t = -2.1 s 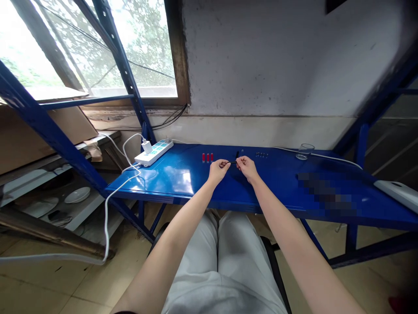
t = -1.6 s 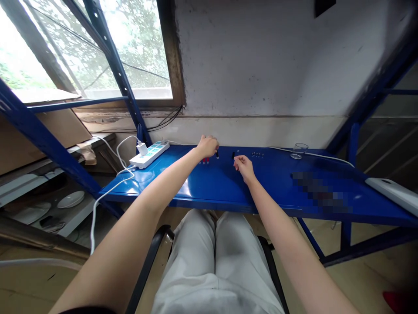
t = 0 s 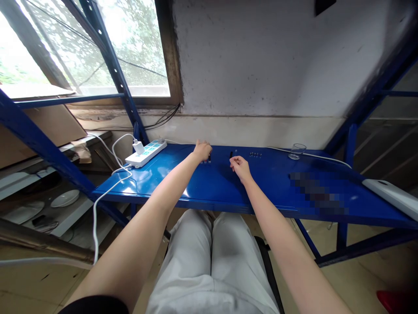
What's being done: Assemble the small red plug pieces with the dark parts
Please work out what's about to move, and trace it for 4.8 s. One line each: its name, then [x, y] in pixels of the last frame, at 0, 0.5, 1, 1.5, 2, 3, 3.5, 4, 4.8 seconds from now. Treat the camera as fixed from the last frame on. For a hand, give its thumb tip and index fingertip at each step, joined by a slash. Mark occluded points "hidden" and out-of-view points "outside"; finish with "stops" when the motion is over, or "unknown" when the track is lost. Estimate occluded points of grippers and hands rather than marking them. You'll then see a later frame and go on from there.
dark plug sleeve: [231, 154] [231, 154] [231, 154] [230, 155] [229, 156] [210, 164] [210, 163] [215, 163] [223, 154]
thin clear plug insert: hidden [237, 157] [238, 157] hidden hidden hidden [229, 155] [225, 161] [225, 159]
left hand: [208, 154]/[210, 155] [213, 151]/[215, 148] [228, 160]/[231, 147] [229, 161]/[234, 150] [228, 155]/[230, 155] [215, 163]/[215, 163] [215, 163]/[214, 161] [215, 163]/[214, 161] [223, 153]/[225, 153]
right hand: [230, 159]/[231, 162] [243, 157]/[241, 159] [241, 165]/[240, 157] [240, 165]/[238, 157] [235, 165]/[234, 159] [229, 160]/[231, 157] [236, 154]/[235, 157] [230, 157]/[231, 161] [233, 157]/[232, 159]

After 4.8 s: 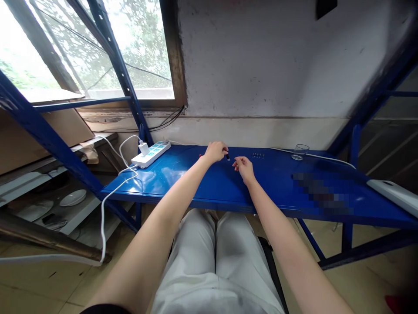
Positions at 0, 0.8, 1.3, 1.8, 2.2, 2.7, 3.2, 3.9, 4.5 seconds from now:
dark plug sleeve: [227, 154] [218, 157] [218, 157] [217, 158] [217, 158] [217, 158] [217, 158] [217, 158] [222, 165]
thin clear plug insert: [229, 160] [218, 162] [218, 162] [217, 163] [217, 163] [217, 163] [217, 163] hidden hidden
left hand: [226, 154]/[229, 154] [215, 157]/[220, 157] [217, 156]/[220, 155] [214, 158]/[216, 162] [209, 161]/[211, 168] [209, 161]/[212, 169] [208, 161]/[210, 169] [208, 161]/[210, 169] [218, 165]/[218, 159]
right hand: [236, 157]/[235, 160] [236, 160]/[235, 161] [236, 160]/[235, 162] [235, 159]/[235, 163] [234, 160]/[233, 165] [233, 160]/[233, 166] [222, 165]/[222, 162] [216, 163]/[218, 163] [224, 167]/[223, 167]

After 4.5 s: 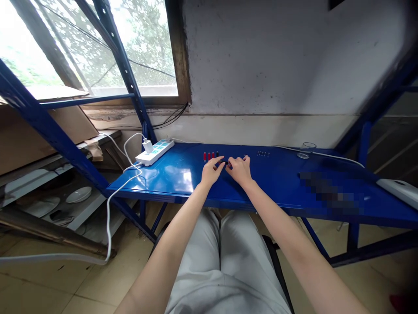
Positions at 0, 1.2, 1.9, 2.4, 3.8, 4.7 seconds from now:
dark plug sleeve: [228, 163] [228, 163] [226, 164] [221, 161] [222, 164] [242, 155]
left hand: [224, 163]/[224, 156] [224, 164]/[224, 162] [220, 159]/[221, 168] [217, 157]/[217, 166] [223, 162]/[222, 164] [222, 162]/[224, 168]
right hand: [230, 164]/[228, 165] [233, 158]/[234, 167] [231, 159]/[234, 168] [232, 160]/[230, 162] [223, 168]/[222, 168] [240, 157]/[242, 159]

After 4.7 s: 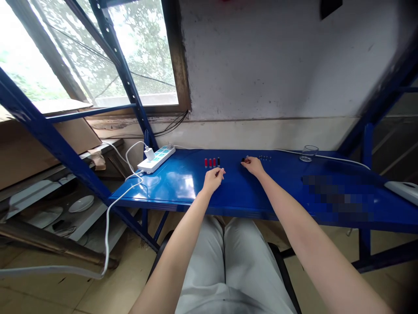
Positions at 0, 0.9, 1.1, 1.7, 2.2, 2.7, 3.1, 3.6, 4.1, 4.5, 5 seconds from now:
dark plug sleeve: [219, 161] [219, 161] [219, 161] [219, 161] [219, 161] [224, 158] [230, 168] [227, 168] [227, 169] stops
left hand: [224, 169]/[226, 175] [225, 170]/[226, 176] [225, 170]/[226, 176] [212, 164]/[216, 170] [211, 164]/[215, 170] [216, 164]/[216, 162] [222, 168]/[224, 165] [225, 168]/[224, 166] [225, 168]/[224, 168] [221, 166]/[222, 173] [219, 164]/[220, 175]
right hand: [242, 162]/[244, 164] [244, 164]/[244, 163] [244, 165]/[245, 163] [222, 169]/[222, 166] [217, 167]/[220, 165] [224, 162]/[225, 161] [230, 169]/[228, 169] [234, 163]/[233, 174] [233, 163]/[233, 174] stops

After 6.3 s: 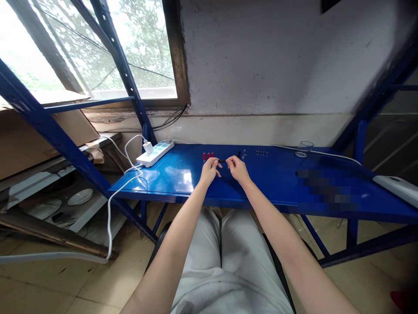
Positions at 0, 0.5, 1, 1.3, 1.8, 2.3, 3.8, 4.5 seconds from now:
dark plug sleeve: [221, 161] [220, 162] [218, 162] [218, 162] [218, 163] [217, 162] [220, 162] [237, 154]
thin clear plug insert: hidden hidden [224, 162] [224, 162] [224, 164] [225, 159] [243, 160] [246, 161]
left hand: [218, 160]/[219, 161] [216, 159]/[216, 167] [213, 157]/[213, 167] [213, 158]/[212, 167] [214, 157]/[214, 168] [222, 160]/[222, 158] [226, 164]/[225, 165] [239, 158]/[238, 159]
right hand: [227, 159]/[228, 164] [226, 160]/[226, 165] [225, 161]/[225, 165] [225, 161]/[225, 165] [224, 165]/[223, 164] [226, 163]/[223, 160] [243, 161]/[244, 161] [246, 161]/[247, 160]

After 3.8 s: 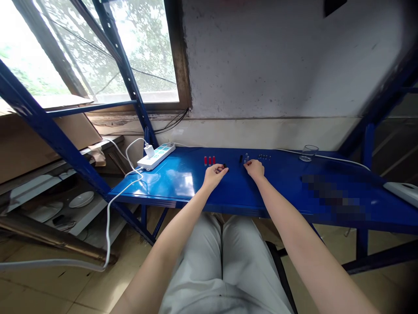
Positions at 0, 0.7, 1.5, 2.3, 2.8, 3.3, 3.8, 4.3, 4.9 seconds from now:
dark plug sleeve: [221, 167] [239, 159] stops
red plug sleeve: [214, 160] [214, 160] [214, 160] [214, 160] [217, 159] [234, 154] [230, 163] [227, 165] [223, 165]
left hand: [228, 168]/[226, 169] [241, 162]/[239, 163] [243, 165]/[239, 163] [213, 159]/[213, 156] [216, 157]/[215, 159] [231, 152]/[231, 153] [227, 165]/[228, 163] [223, 163]/[224, 163] [226, 165]/[225, 164]
right hand: [245, 165]/[246, 166] [248, 165]/[249, 164] [249, 167]/[249, 169] [246, 166]/[247, 169] [246, 166]/[247, 170] [241, 156]/[233, 162] [236, 161]/[235, 171] [236, 162]/[235, 171] [231, 169]/[230, 168]

